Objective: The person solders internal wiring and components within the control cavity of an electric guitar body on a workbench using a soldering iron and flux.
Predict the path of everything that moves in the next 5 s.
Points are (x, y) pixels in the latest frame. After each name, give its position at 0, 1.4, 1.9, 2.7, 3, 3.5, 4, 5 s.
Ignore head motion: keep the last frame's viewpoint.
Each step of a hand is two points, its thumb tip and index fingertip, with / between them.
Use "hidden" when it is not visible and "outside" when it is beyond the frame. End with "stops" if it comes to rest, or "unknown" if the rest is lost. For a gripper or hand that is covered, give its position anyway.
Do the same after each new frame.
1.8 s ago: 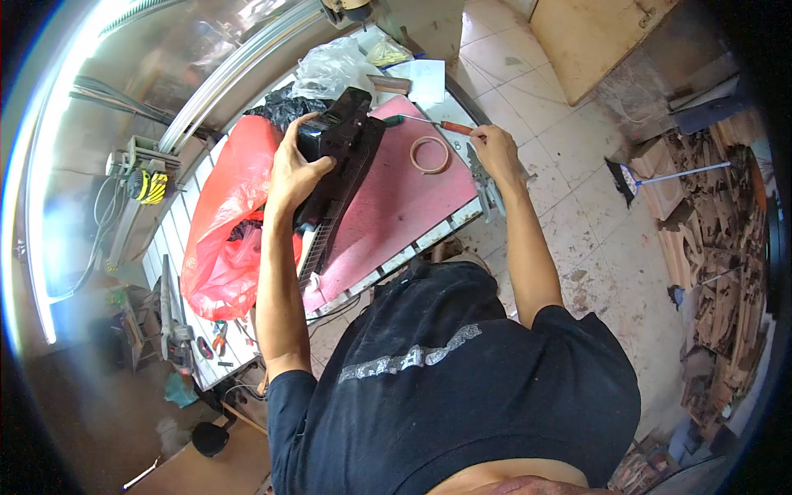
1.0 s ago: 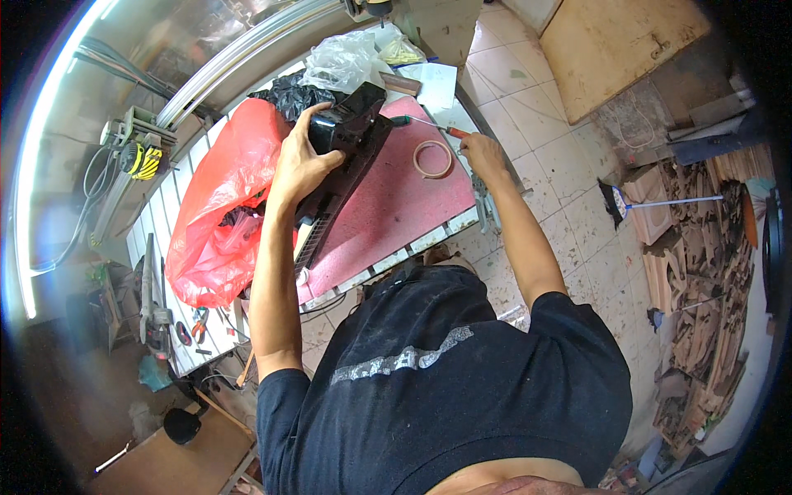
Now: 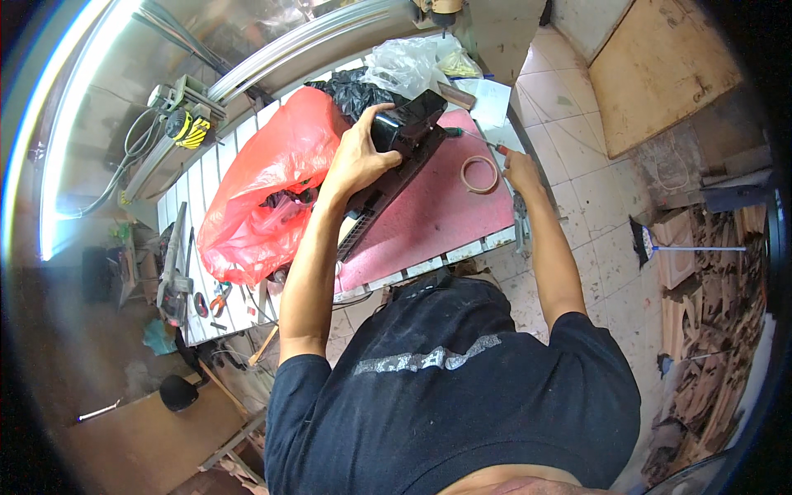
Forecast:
right hand: (505, 172)/(508, 165) (512, 164)/(510, 164) (517, 163)/(517, 162) (529, 169)/(539, 164) (530, 169)/(536, 165) (541, 165)/(545, 164) (424, 147)/(435, 143) (424, 148)/(425, 141)

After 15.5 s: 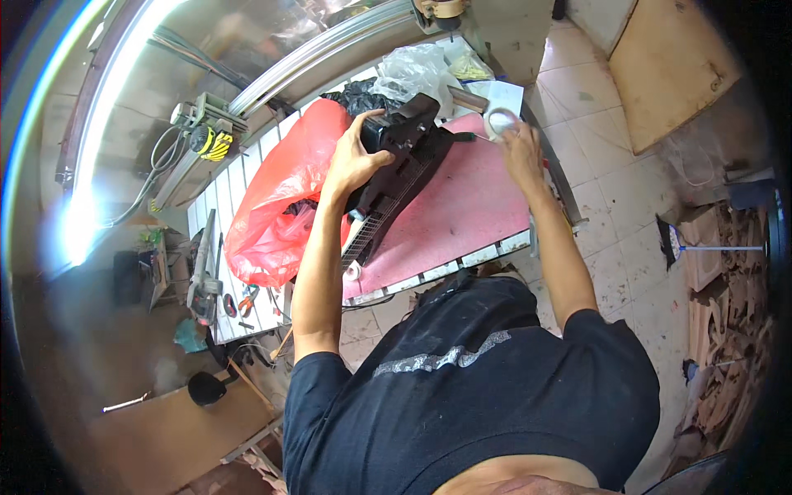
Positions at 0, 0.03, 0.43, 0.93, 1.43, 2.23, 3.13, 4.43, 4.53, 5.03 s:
black electric guitar: (406, 161) (407, 160) (417, 163) (451, 220) (458, 222) (449, 208) stops
left hand: (388, 158)/(380, 113) (388, 158)/(381, 114) (409, 175)/(398, 129) (505, 239)/(513, 205) (471, 277)/(457, 264) (458, 258)/(455, 269) (428, 321)/(437, 322) (386, 360)/(387, 363) (389, 353)/(389, 355) (391, 350)/(389, 351)
right hand: (498, 146)/(501, 139) (500, 138)/(503, 131) (492, 124)/(493, 123) (510, 174)/(500, 171) (513, 185)/(505, 183) (499, 173)/(496, 170) (557, 167)/(553, 166) (537, 320)/(537, 321) (524, 322)/(524, 322) (489, 300)/(489, 298)

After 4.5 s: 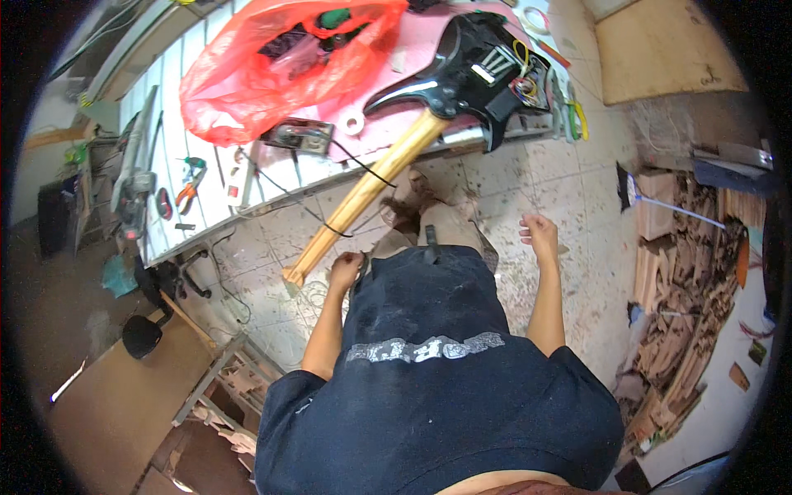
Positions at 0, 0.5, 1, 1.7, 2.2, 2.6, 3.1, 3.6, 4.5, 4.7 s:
black electric guitar: (478, 74) (478, 74) (485, 71) (496, 48) (470, 36) (466, 36) (465, 36) (461, 60) (487, 65) (475, 71)
left hand: (359, 255)/(357, 258) (364, 249)/(359, 252) (365, 234)/(362, 236) (358, 233)/(358, 230) (337, 245)/(337, 244) (334, 251)/(334, 250) (334, 265)/(331, 266) (361, 315)/(357, 317) (443, 346)/(441, 348) (428, 338)/(426, 338)
right hand: (526, 213)/(522, 215) (499, 182)/(493, 182) (492, 116)/(480, 124) (480, 83)/(476, 95) (445, 61)/(449, 67) (436, 72)/(443, 65) (439, 68)/(449, 63) (450, 92)/(460, 83) (468, 122)/(462, 113) (468, 137)/(463, 134)

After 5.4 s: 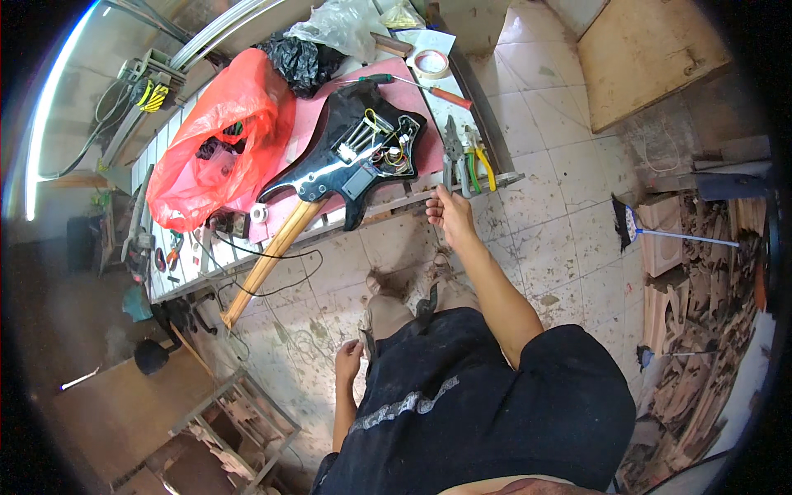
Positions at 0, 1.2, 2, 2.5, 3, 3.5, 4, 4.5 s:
gray-handled pliers: (453, 150) (448, 119) stops
piece of yellow wire: hidden hidden (383, 206) (344, 206) (348, 204) (349, 185) (349, 160) (362, 150)
left hand: (360, 343)/(358, 341) (459, 195)/(453, 195) (381, 228)/(377, 224) (333, 199)/(340, 199) (329, 195)/(339, 198) (335, 196)/(338, 194) (343, 165)/(345, 167) (350, 154)/(352, 157)
right hand: (439, 185)/(431, 197) (473, 142)/(471, 165) (368, 181)/(375, 191) (337, 208)/(351, 218) (369, 217)/(381, 218) (361, 185)/(372, 183) (388, 141)/(394, 138) (420, 155)/(426, 155)

